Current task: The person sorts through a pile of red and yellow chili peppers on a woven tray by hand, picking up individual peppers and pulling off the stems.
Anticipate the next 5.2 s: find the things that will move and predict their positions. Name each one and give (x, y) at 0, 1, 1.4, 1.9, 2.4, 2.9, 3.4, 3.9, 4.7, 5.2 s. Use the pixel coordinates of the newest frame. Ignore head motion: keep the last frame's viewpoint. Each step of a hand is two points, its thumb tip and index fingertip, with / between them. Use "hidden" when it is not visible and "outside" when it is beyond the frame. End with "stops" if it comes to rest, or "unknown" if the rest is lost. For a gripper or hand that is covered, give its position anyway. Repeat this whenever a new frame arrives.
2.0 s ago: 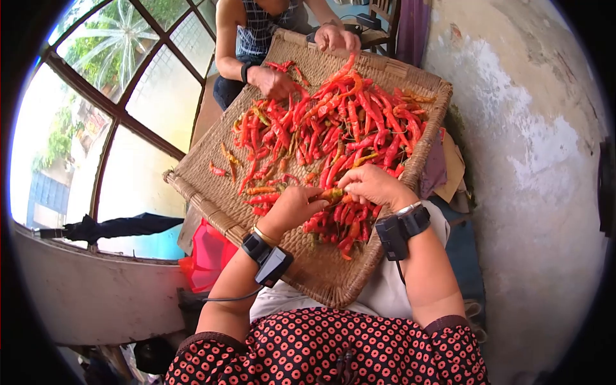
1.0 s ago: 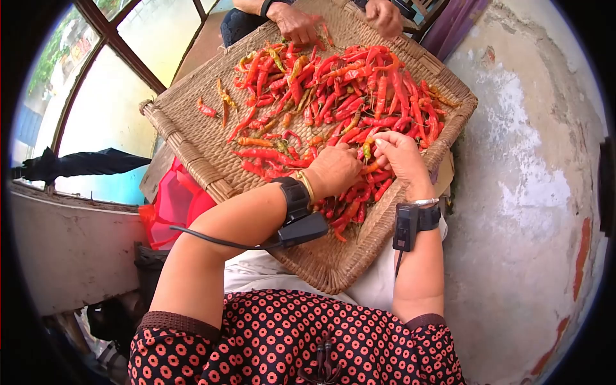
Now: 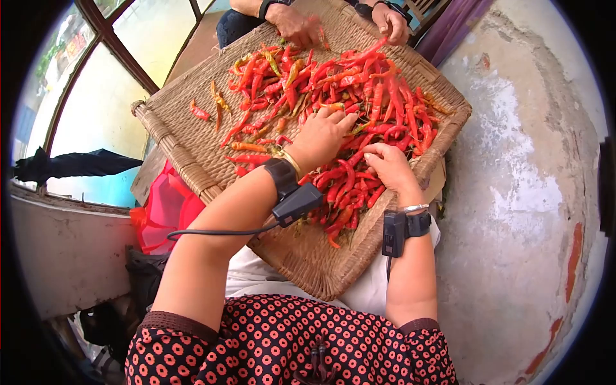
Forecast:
yellow-green chili pepper: (358, 126) (351, 141) (297, 117) stops
long orange chili pepper: hidden (318, 172) (326, 165) (342, 159) (342, 131) (298, 93) stops
slender red chili pepper: hidden hidden hidden hidden hidden hidden (346, 168) (340, 146) hidden hidden
left hand: (342, 134)/(354, 115) (335, 149)/(337, 150) (320, 167)/(308, 162) (332, 171)/(328, 168) (333, 150)/(326, 160) (318, 183)/(306, 173) (344, 182)/(334, 187) (327, 148)/(328, 151) (326, 121)/(329, 122) (334, 156)/(327, 147)
right hand: (365, 156)/(365, 151) (364, 152)/(359, 153) (360, 156)/(358, 156) (351, 164)/(347, 152) (378, 136)/(371, 135) (366, 146)/(361, 147) (357, 159)/(352, 159) (356, 158)/(353, 154) (368, 147)/(363, 146) (364, 151)/(360, 150)

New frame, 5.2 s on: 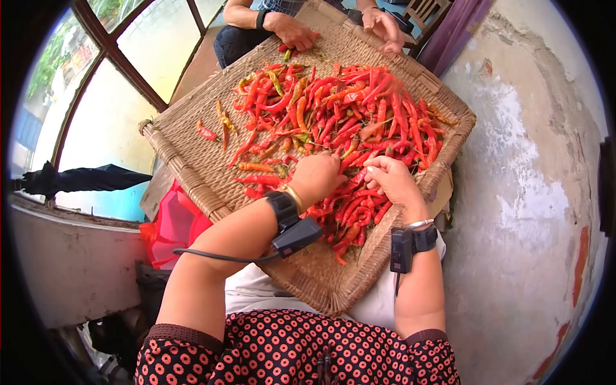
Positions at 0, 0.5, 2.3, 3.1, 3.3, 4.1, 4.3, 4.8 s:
left hand: (340, 175)/(333, 165) (339, 177)/(340, 174) (277, 107)/(286, 115) (344, 195)/(345, 188) (337, 190)/(335, 187) (337, 117)/(337, 123) (324, 135)/(322, 143) (332, 95)/(325, 95)

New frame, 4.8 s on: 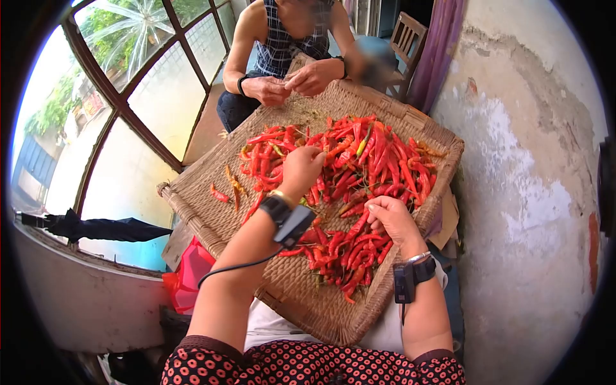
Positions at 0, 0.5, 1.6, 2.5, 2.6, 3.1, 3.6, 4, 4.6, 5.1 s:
dark red chili pepper: hidden hidden (364, 220) (264, 209) (269, 201) hidden hidden hidden hidden hidden
left hand: (324, 154)/(319, 153) (331, 149)/(327, 146) (356, 228)/(357, 232) (265, 206)/(269, 212) (265, 202)/(269, 208) (307, 190)/(307, 182) (371, 175)/(379, 161) (336, 203)/(337, 197) (349, 211)/(351, 211) (330, 196)/(333, 200)
right hand: (371, 205)/(366, 207) (367, 208)/(363, 210) (375, 203)/(371, 202) (374, 205)/(369, 205) (373, 206)/(369, 206) (372, 207)/(367, 207) (371, 205)/(367, 208) (372, 206)/(368, 207) (358, 220)/(353, 215) (359, 215)/(354, 216)

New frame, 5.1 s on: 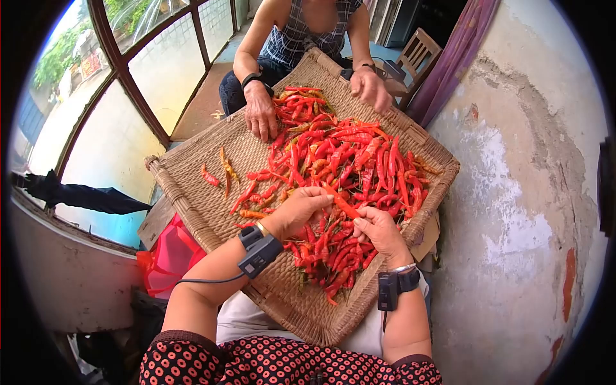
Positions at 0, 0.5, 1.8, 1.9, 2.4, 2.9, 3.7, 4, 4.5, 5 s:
left hand: (330, 196)/(332, 200) (332, 235)/(317, 230) (322, 213)/(314, 203) (321, 217)/(314, 208) (345, 220)/(343, 225) (346, 230)/(345, 220) (330, 209)/(314, 207) (331, 216)/(317, 211) (328, 217)/(318, 209) (323, 163)/(324, 170)
right hand: (356, 219)/(350, 218) (362, 213)/(357, 211) (372, 205)/(367, 205) (369, 208)/(364, 208) (361, 213)/(357, 216) (354, 228)/(353, 213) (359, 221)/(359, 219) stops

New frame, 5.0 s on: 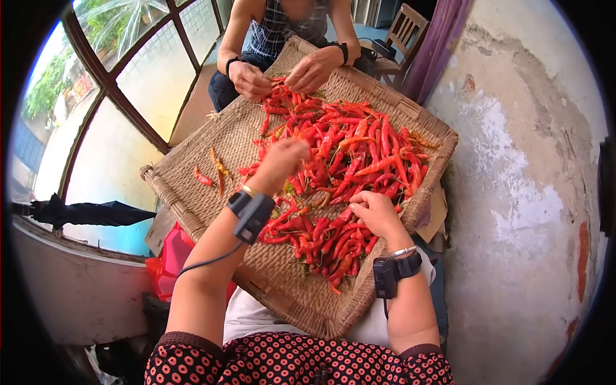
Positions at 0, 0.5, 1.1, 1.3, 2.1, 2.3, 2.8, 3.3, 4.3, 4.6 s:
left hand: (309, 149)/(312, 157) (356, 184)/(350, 176) (312, 215)/(307, 225) (277, 173)/(272, 187) (283, 200)/(283, 193) (279, 208)/(282, 202) (285, 199)/(282, 195) (298, 175)/(302, 168) (284, 159)/(290, 160) (292, 183)/(288, 186)
right hand: (351, 206)/(353, 203) (357, 198)/(359, 195) (356, 198)/(354, 202) (353, 201)/(351, 204) (366, 200)/(370, 181) (362, 169)/(368, 138) (307, 186)/(307, 178) (302, 190)/(298, 167) (305, 185)/(299, 180) (304, 186)/(299, 179)

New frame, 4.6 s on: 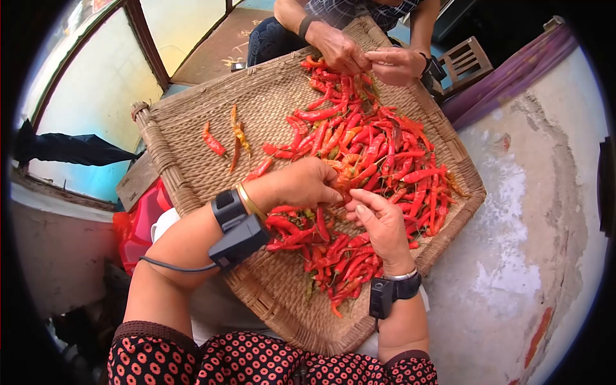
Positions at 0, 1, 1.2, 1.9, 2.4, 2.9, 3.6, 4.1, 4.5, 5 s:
light orange chili pepper: hidden (339, 176) (328, 100) hidden hidden hidden hidden hidden hidden hidden
left hand: (341, 197)/(332, 197) (333, 184)/(323, 188) (328, 132)/(325, 139) (345, 172)/(347, 170) (300, 204)/(299, 194) (344, 195)/(340, 197) (292, 224)/(294, 214) (320, 182)/(317, 179) (311, 210)/(317, 199) (319, 208)/(317, 202)
right hand: (357, 208)/(350, 194) (353, 202)/(356, 186) (358, 199)/(357, 196) (325, 240)/(323, 233) (332, 234)/(333, 216) (335, 218)/(336, 218) (330, 227)/(333, 216) (364, 200)/(361, 197) (324, 250)/(321, 238) (339, 222)/(336, 213)

